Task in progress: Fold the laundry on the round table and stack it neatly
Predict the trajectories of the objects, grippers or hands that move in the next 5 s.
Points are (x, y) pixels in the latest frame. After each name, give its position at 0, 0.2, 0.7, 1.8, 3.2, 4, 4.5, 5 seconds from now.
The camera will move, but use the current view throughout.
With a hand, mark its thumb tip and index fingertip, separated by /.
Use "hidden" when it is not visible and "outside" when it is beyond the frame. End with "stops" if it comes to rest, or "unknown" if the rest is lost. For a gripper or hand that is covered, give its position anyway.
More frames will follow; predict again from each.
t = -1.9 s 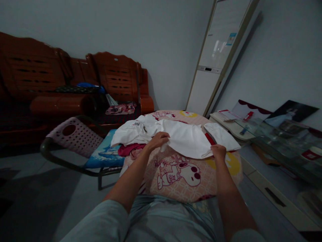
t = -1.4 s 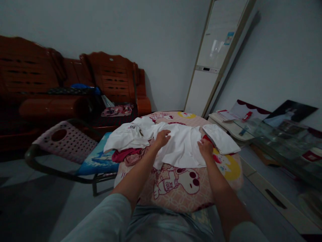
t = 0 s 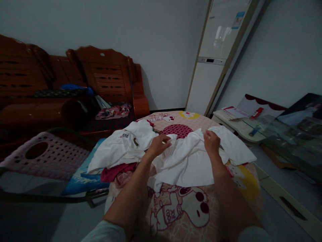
plain white T-shirt: (185, 159) (185, 160) (182, 154) (179, 150) (180, 146) (180, 152) (181, 151) (178, 151)
left hand: (170, 145)/(170, 142) (171, 144)/(169, 139) (160, 126)/(160, 126) (157, 126)/(155, 123) (158, 135)/(157, 136) (157, 138)/(158, 138) (157, 136)/(158, 137) (150, 127)/(150, 127)
right hand: (205, 134)/(204, 132) (192, 135)/(192, 131) (199, 130)/(198, 132) (195, 133)/(195, 130) (178, 156)/(181, 160) (211, 182)/(206, 186) (162, 204)/(159, 199) (160, 190)/(155, 190)

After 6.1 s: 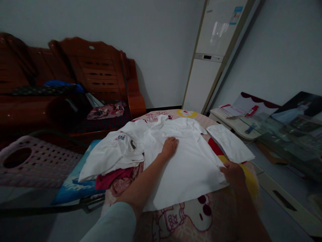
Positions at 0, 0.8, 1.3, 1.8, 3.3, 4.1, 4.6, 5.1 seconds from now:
plain white T-shirt: (182, 156) (178, 154) (179, 151) hidden (179, 153) (176, 153) (180, 155) (186, 154)
left hand: (176, 145)/(178, 142) (179, 148)/(178, 140) (180, 149)/(178, 140) (178, 146)/(176, 138) (178, 145)/(175, 137) (157, 142)/(155, 135) (147, 137)/(146, 133) unknown
right hand: (221, 167)/(222, 169) (180, 131)/(179, 131) (173, 122)/(171, 120) unknown

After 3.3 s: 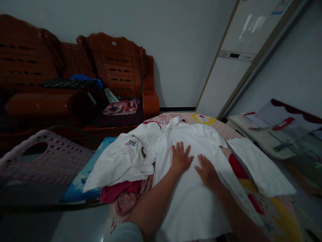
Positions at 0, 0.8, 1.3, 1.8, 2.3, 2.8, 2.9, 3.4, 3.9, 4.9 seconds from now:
plain white T-shirt: (194, 167) (190, 166) (196, 170) (205, 174) (207, 171) (207, 171) (208, 171) (203, 169) stops
left hand: (193, 157)/(190, 146) (169, 150)/(169, 141) (160, 143)/(159, 138) unknown
right hand: (196, 164)/(196, 154) (198, 167)/(197, 159) (144, 239)/(147, 223) (184, 212)/(185, 209) (207, 218)/(195, 193) (207, 220)/(195, 195) (205, 213)/(196, 194) (195, 186)/(189, 181) (197, 187)/(191, 183) (213, 180)/(207, 179)

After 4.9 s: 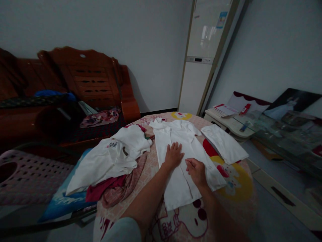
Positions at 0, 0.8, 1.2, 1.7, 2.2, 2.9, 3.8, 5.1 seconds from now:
left hand: (183, 153)/(182, 144) (185, 154)/(183, 145) (185, 154)/(183, 144) (186, 154)/(184, 144) (186, 154)/(184, 144) (185, 155)/(184, 144) (186, 153)/(184, 144) (191, 156)/(193, 149)
right hand: (187, 160)/(184, 162) (183, 124)/(180, 125) (182, 123)/(180, 121) (183, 122)/(181, 122) (183, 122)/(182, 120) (184, 123)/(184, 125) (179, 123)/(178, 123) (201, 158)/(197, 155)

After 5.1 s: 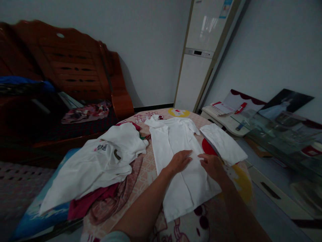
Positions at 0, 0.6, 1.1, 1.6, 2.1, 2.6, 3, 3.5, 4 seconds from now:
left hand: (191, 159)/(192, 151) (193, 160)/(197, 157) (195, 160)/(197, 160) (196, 161)/(196, 164) (195, 162)/(194, 165) (192, 163)/(193, 167) (191, 166)/(194, 166) (169, 149)/(170, 145) (168, 141)/(168, 140)
right hand: (201, 161)/(196, 157) (197, 140)/(195, 139) (184, 117)/(180, 116) (180, 130)/(179, 130) (186, 136)/(186, 135) (209, 166)/(214, 169) (211, 168)/(214, 171) (194, 172)/(195, 175) (183, 189)/(186, 192)

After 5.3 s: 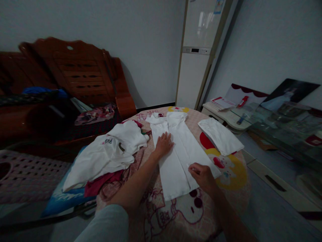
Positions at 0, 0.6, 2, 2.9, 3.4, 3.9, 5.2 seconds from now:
plain white T-shirt: (178, 148) (175, 147) (171, 136) (171, 136) (174, 151) (177, 151) (172, 153)
left hand: (172, 144)/(171, 135) (188, 205)/(187, 180) (158, 142)/(161, 135) (163, 161)/(172, 156) (170, 152)/(173, 150) (173, 141)/(174, 145) (150, 130)/(146, 126)
right hand: (190, 169)/(189, 172) (208, 186)/(197, 173) (191, 137)/(187, 134) (193, 153)/(189, 153) (188, 152)/(183, 153) unknown

